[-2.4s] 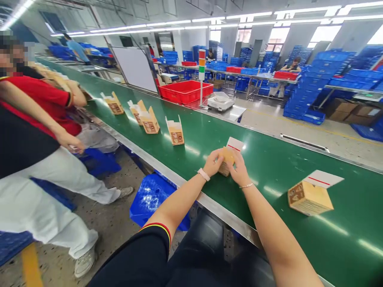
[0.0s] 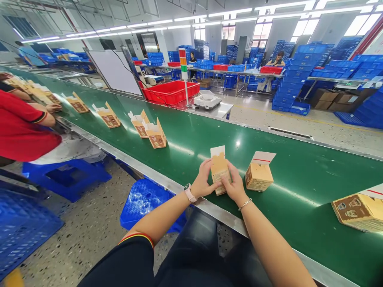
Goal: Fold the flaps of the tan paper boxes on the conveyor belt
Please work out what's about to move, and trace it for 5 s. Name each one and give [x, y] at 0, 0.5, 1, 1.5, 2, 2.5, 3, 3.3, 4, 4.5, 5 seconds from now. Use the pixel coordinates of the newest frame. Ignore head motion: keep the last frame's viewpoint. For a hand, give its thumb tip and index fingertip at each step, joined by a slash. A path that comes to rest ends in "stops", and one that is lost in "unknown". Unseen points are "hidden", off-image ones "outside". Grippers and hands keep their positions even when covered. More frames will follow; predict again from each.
tan paper box: [220, 169] [236, 180] [244, 194] [257, 204] outside stops
left hand: [222, 182]/[219, 165] [235, 176]/[233, 170] [240, 190]/[235, 171] [256, 197]/[262, 190] [249, 190]/[247, 182] [254, 232]/[257, 238] unknown
right hand: [222, 176]/[225, 162] [236, 178]/[236, 180] [246, 193]/[255, 191] [254, 193]/[257, 189] [292, 212]/[292, 206] [325, 234]/[324, 265] [340, 270]/outside [343, 278]/outside [259, 225]/[247, 223] [248, 211]/[239, 215] [238, 211]/[235, 212]

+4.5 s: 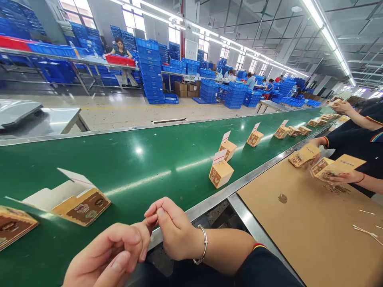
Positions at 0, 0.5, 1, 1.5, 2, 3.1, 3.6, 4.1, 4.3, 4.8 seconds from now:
tan paper box: [78, 203] [78, 203] [78, 203] [141, 173] [153, 171] [194, 159] stops
tan paper box: [13, 226] [13, 226] [13, 226] [13, 226] [13, 226] [13, 226] [143, 166] [158, 163] [163, 160] [163, 158]
right hand: [150, 206]/[147, 217] [149, 213]/[146, 218] [169, 207]/[172, 206] [159, 185]/[154, 170] [163, 168]/[165, 169] [190, 149]/[191, 151] [149, 169]/[145, 164] unknown

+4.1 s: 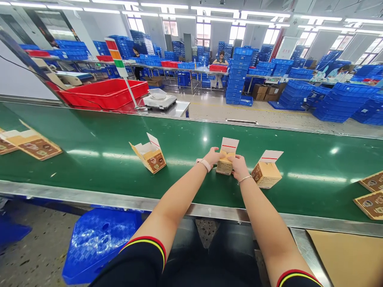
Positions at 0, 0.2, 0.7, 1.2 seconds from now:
tan paper box: [226, 159] [231, 159] [238, 158] [238, 158]
tan paper box: [151, 156] [151, 156] [171, 156] [187, 149]
left hand: [227, 156]/[219, 149] [227, 154]/[220, 147] [166, 150]/[158, 143] [180, 148]/[165, 142]

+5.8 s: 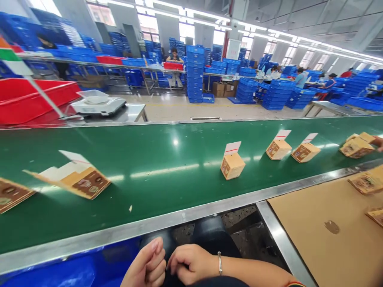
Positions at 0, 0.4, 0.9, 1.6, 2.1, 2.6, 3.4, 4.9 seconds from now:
tan paper box: [78, 179] [78, 179] [78, 179] [153, 167] [173, 171] [186, 174] [203, 170] [203, 170]
tan paper box: [11, 194] [11, 194] [11, 194] [11, 194] [11, 194] [11, 194] [112, 167] [196, 176]
left hand: [156, 241]/[153, 258] [157, 235]/[149, 231] [118, 207]/[106, 206] [169, 174]/[150, 163] [175, 175]/[183, 172] [189, 174]/[191, 167] [126, 165]/[100, 157] [198, 174]/[195, 165]
right hand: [177, 275]/[172, 279] [188, 263]/[193, 261] [186, 236]/[197, 244] [178, 191]/[175, 174] [179, 175]/[177, 181] [189, 170]/[195, 161] [187, 201]/[182, 202] [199, 171]/[199, 164]

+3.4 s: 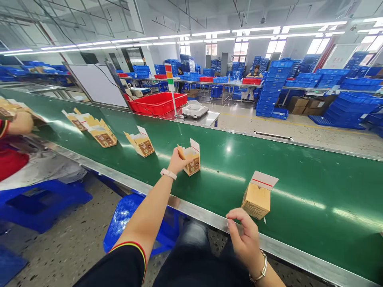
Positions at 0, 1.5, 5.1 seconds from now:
tan paper box: [190, 159] [248, 198] outside
left hand: [194, 160]/[183, 148] [247, 196]/[246, 186] [207, 249]/[197, 246]
right hand: [231, 220]/[227, 218] [249, 194]/[250, 186] [198, 278]/[198, 264]

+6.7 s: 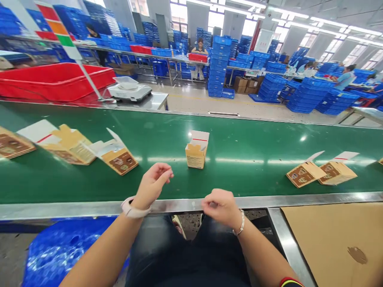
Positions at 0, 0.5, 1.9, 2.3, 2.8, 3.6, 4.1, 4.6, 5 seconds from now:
tan paper box: [197, 152] [209, 150] [215, 149] [213, 151] [216, 151] [240, 143] [255, 141] stops
tan paper box: [117, 156] [117, 156] [117, 156] [117, 156] [117, 156] [196, 148] [204, 149] [223, 147] [228, 152]
left hand: [172, 173]/[169, 170] [203, 152]/[207, 146] [211, 151]/[208, 146] [207, 154]/[209, 149] [213, 161]/[212, 148] [208, 163]/[190, 147] [209, 157]/[205, 147] [224, 156]/[225, 156] [229, 152]/[229, 158]
right hand: [204, 204]/[202, 211] [210, 160]/[209, 150] [227, 141]/[224, 144] [228, 154]/[223, 147] [231, 159]/[227, 146] [239, 149]/[252, 142] [216, 162]/[215, 154] [222, 154]/[218, 150] [232, 150]/[231, 151]

